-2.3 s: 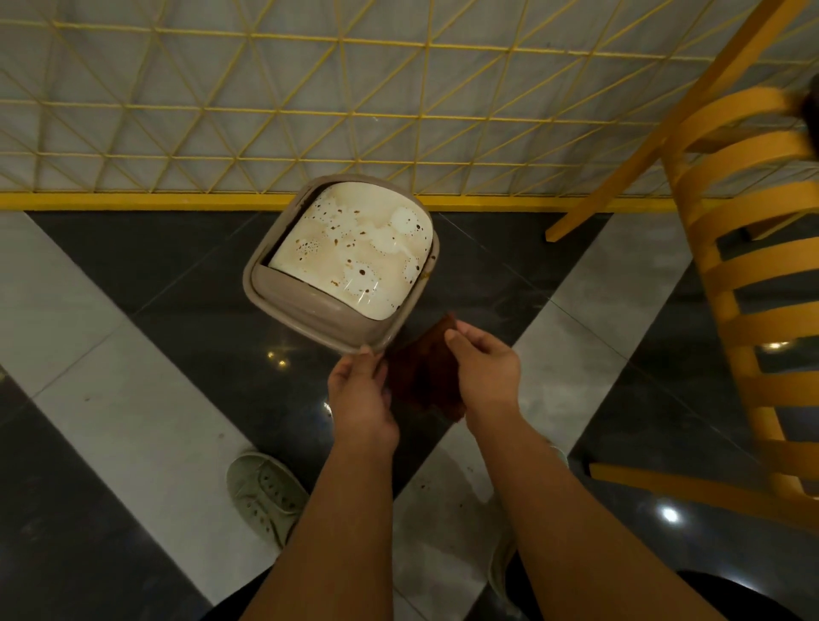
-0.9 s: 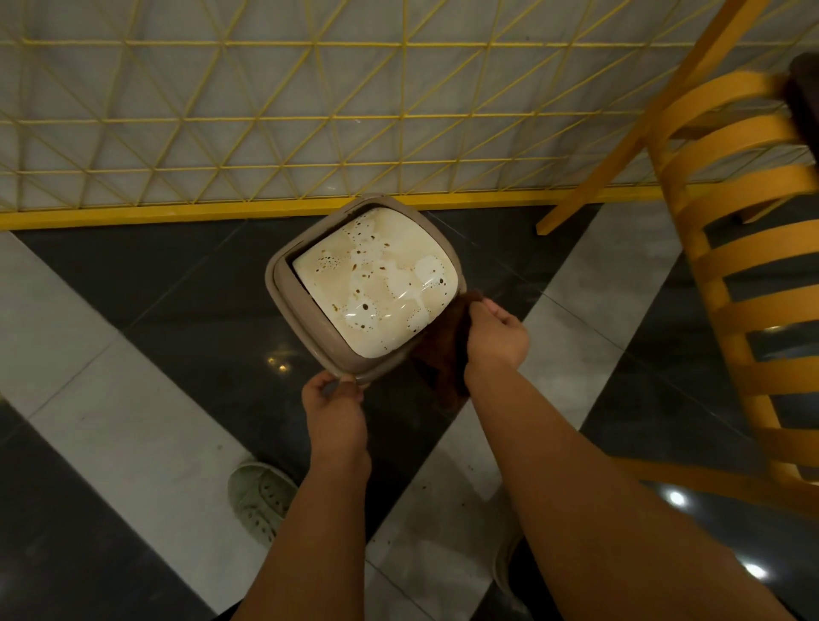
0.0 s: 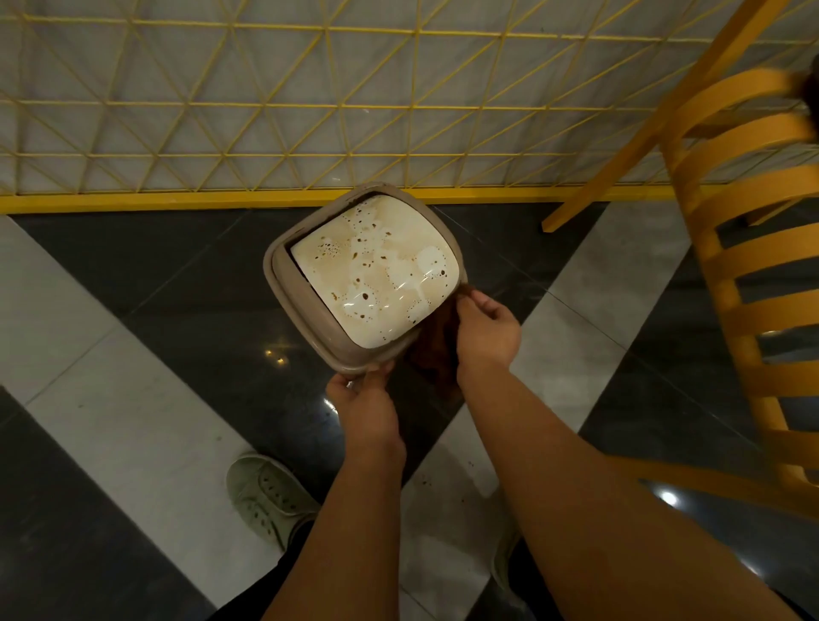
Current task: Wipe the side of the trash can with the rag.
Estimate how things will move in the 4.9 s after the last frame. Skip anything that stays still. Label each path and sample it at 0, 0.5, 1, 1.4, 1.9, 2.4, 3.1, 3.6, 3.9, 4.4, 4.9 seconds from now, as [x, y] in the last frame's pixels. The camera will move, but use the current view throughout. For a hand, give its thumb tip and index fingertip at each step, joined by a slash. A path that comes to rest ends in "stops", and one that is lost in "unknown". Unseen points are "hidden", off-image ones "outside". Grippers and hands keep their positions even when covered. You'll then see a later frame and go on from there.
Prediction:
beige trash can with white swing lid: [366, 277] [359, 281] [350, 276] [347, 276] [345, 277] [344, 274] [351, 276] [341, 277] stops
dark brown rag: [439, 342] [442, 339] [399, 370] [426, 339] [406, 353] [402, 352] [401, 376] [454, 341] [415, 352] [402, 352] [445, 355]
left hand: [392, 362]/[356, 359] [388, 366]/[349, 362] [360, 349]/[352, 345] [364, 350]/[348, 343] [363, 346]/[351, 338] [364, 345]/[349, 337] [370, 346]/[357, 341] [350, 350]/[336, 345] [378, 347]/[362, 342] [384, 345]/[365, 333] [368, 355]/[349, 346]
right hand: [462, 298]/[471, 292] [462, 287]/[470, 283] [427, 335]/[417, 346] [450, 291]/[459, 279] [437, 301]/[438, 287] [421, 312]/[425, 296] [414, 333]/[420, 329] [478, 291]/[477, 287] [433, 319]/[433, 304] [416, 332]/[420, 314] [474, 321]/[478, 308]

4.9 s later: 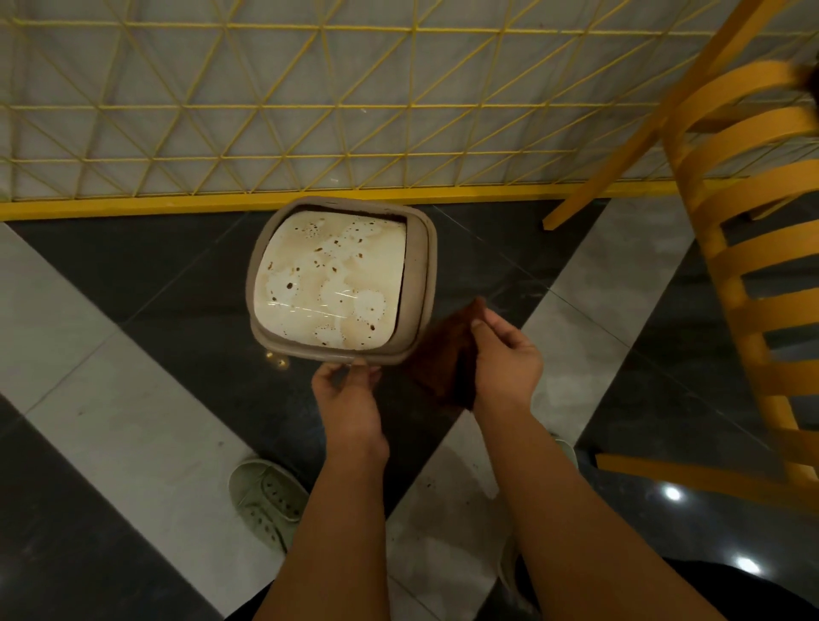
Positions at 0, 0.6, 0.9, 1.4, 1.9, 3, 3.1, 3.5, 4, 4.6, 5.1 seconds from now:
beige trash can with white swing lid: [340, 280] [340, 279] [340, 277] [338, 278] [344, 281] [343, 281] [342, 280] [335, 284] [338, 283] [342, 281] [362, 291]
dark brown rag: [448, 357] [424, 351] [415, 391] [433, 329] [425, 405] [439, 370] [422, 374] [428, 343] [406, 370] [404, 379] [455, 408]
left hand: [370, 359]/[350, 350] [377, 355]/[356, 348] [376, 356]/[360, 348] [377, 357]/[357, 348] [378, 359]/[357, 362] [385, 366]/[389, 366] [389, 355]/[399, 352] [380, 365]/[367, 357] [367, 361]/[354, 355] [366, 363]/[356, 357] [341, 394]/[348, 392]
right hand: [477, 323]/[481, 309] [432, 300]/[441, 295] [421, 336]/[429, 332] [434, 272]/[441, 264] [454, 380]/[457, 357] [456, 318]/[453, 316] [433, 324]/[431, 316] [428, 286]/[440, 287] [420, 322]/[426, 320] [418, 330]/[422, 330] [486, 355]/[490, 346]

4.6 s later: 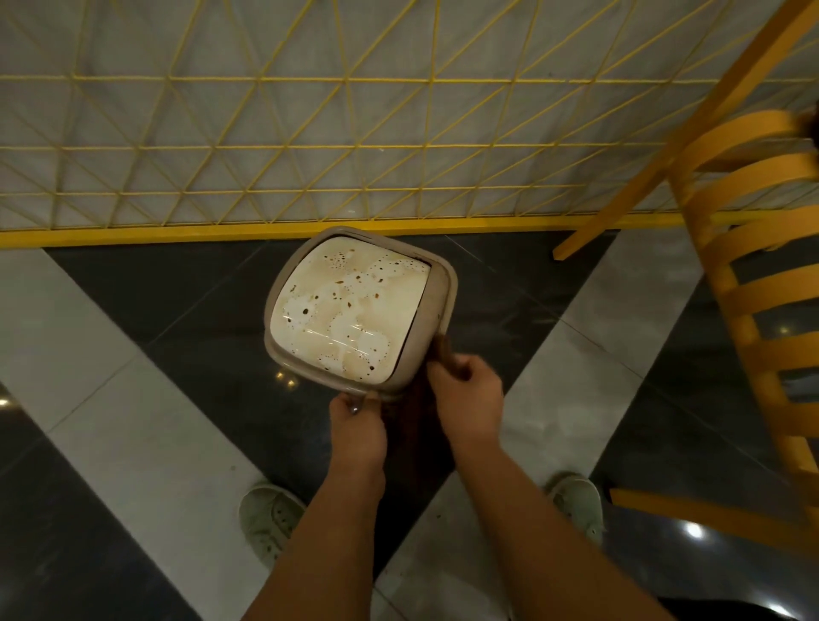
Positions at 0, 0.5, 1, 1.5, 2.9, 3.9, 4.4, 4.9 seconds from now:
beige trash can with white swing lid: [358, 312] [377, 322] [395, 323] [386, 312] [341, 324] [371, 325] [368, 319] [384, 312]
dark brown rag: [417, 410] [468, 441] [439, 417] [386, 472] [411, 453] [443, 436] [474, 346] [418, 453]
left hand: [380, 393]/[370, 386] [355, 423]/[361, 421] [345, 398]/[345, 392] [355, 398]/[359, 397] [378, 397]/[358, 391] [360, 399]/[350, 388] [359, 396]/[353, 380] [383, 397]/[400, 396]
right hand: [432, 361]/[436, 361] [498, 388]/[502, 379] [475, 369]/[476, 363] [389, 404]/[386, 394] [426, 382]/[424, 367] [448, 367]/[444, 361] [468, 286]/[463, 295] [444, 402]/[434, 401]

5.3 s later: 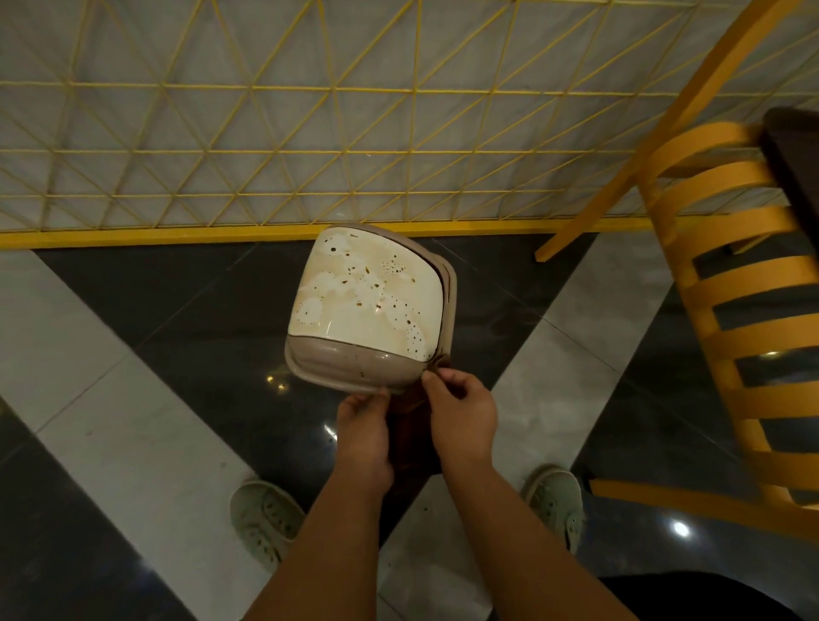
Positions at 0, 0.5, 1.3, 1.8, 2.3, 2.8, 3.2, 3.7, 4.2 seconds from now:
beige trash can with white swing lid: [370, 309] [371, 309] [366, 309] [365, 310] [372, 312] [386, 315] [380, 314] [383, 308] [386, 308]
dark brown rag: [409, 435] [414, 446] [437, 403] [436, 422] [441, 441] [374, 466] [444, 409] [360, 400] [407, 394]
left hand: [394, 389]/[392, 385] [391, 387]/[381, 379] [397, 388]/[382, 377] [397, 387]/[380, 379] [341, 391]/[340, 379] [345, 396]/[339, 389] [298, 318]/[288, 288] [348, 316]/[318, 282] [356, 316]/[315, 274]
right hand: [430, 370]/[434, 369] [436, 381]/[437, 371] [444, 339]/[439, 329] [453, 364]/[442, 370] [454, 384]/[454, 370] [374, 406]/[368, 398] [468, 365]/[479, 345] [363, 375]/[360, 346] [438, 356]/[439, 334]

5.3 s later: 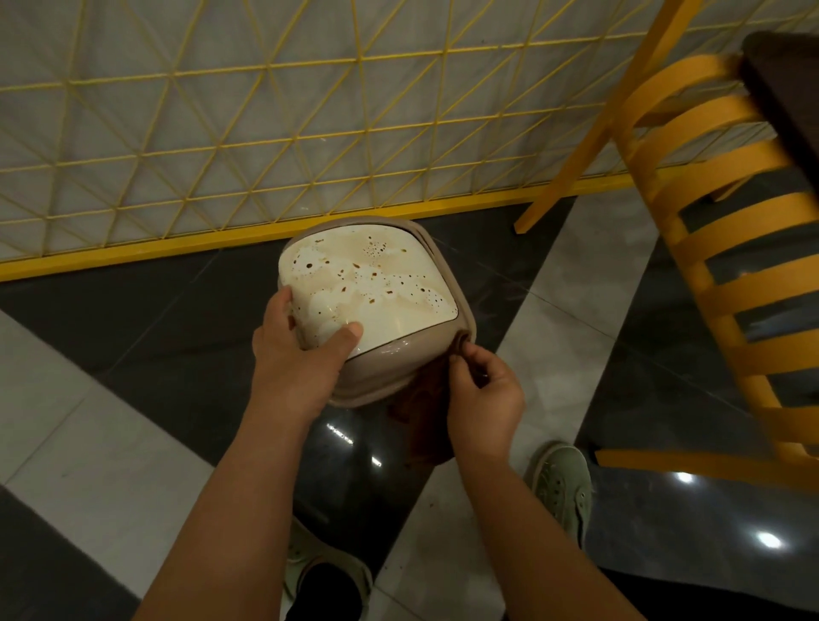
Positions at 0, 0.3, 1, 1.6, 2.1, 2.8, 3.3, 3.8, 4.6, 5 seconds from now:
beige trash can with white swing lid: [375, 307] [375, 306] [374, 305] [374, 303] [369, 305] [341, 319] stops
dark brown rag: [427, 403] [356, 451] [323, 477] [382, 405] [442, 388] [418, 454] [393, 429] [424, 416] [422, 389] [455, 383]
left hand: [352, 323]/[287, 279] [352, 321]/[286, 280] [356, 321]/[289, 280] [355, 321]/[290, 279] [349, 320]/[290, 273] [337, 321]/[223, 282] [339, 380]/[252, 279] [340, 375]/[251, 279] [341, 376]/[252, 278] [335, 382]/[257, 264]
right hand: [457, 358]/[461, 343] [384, 399]/[385, 384] [324, 407]/[318, 388] [386, 364]/[382, 337] [451, 328]/[445, 308] [420, 396]/[416, 378] [390, 395]/[383, 373] [436, 376]/[432, 346] [430, 383]/[409, 344] [463, 346]/[456, 315]

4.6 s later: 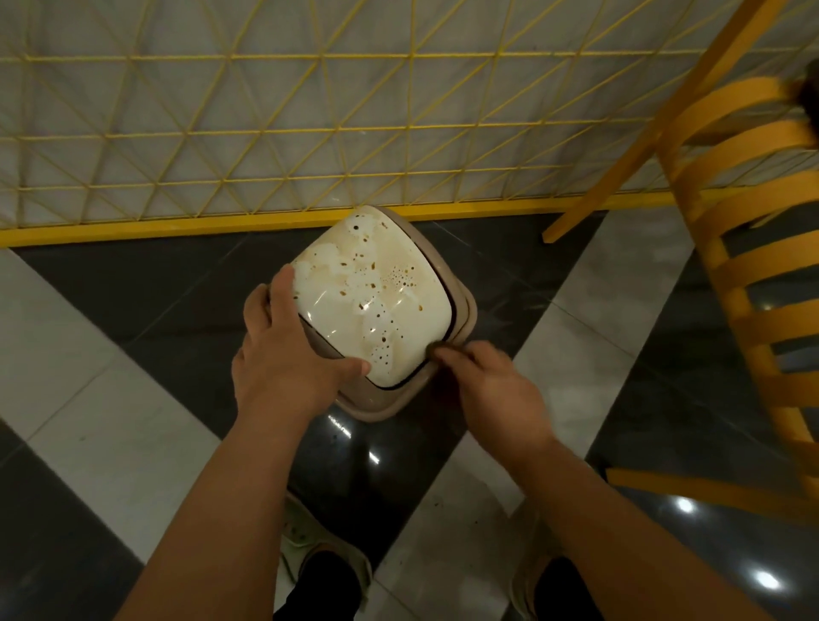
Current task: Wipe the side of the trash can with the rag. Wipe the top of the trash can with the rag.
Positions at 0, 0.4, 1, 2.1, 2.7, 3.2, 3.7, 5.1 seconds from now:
beige trash can with white swing lid: [381, 311] [378, 315] [381, 313] [378, 322] [379, 320] [387, 318] [397, 316] [384, 336]
dark brown rag: [444, 388] [478, 386] [455, 416] [425, 291] [426, 309] [454, 358] [463, 428] [478, 340]
left hand: [367, 367]/[291, 262] [362, 372]/[298, 249] [361, 370]/[300, 253] [365, 360]/[320, 253] [368, 357]/[322, 252] [371, 358]/[326, 252] [366, 357]/[323, 244] [354, 319]/[317, 244]
right hand: [453, 383]/[436, 343] [489, 350]/[484, 318] [456, 389]/[442, 361] [423, 253]/[417, 226] [426, 276]/[416, 250] [455, 324]/[446, 299] [469, 386]/[461, 368] [482, 289]/[473, 266]

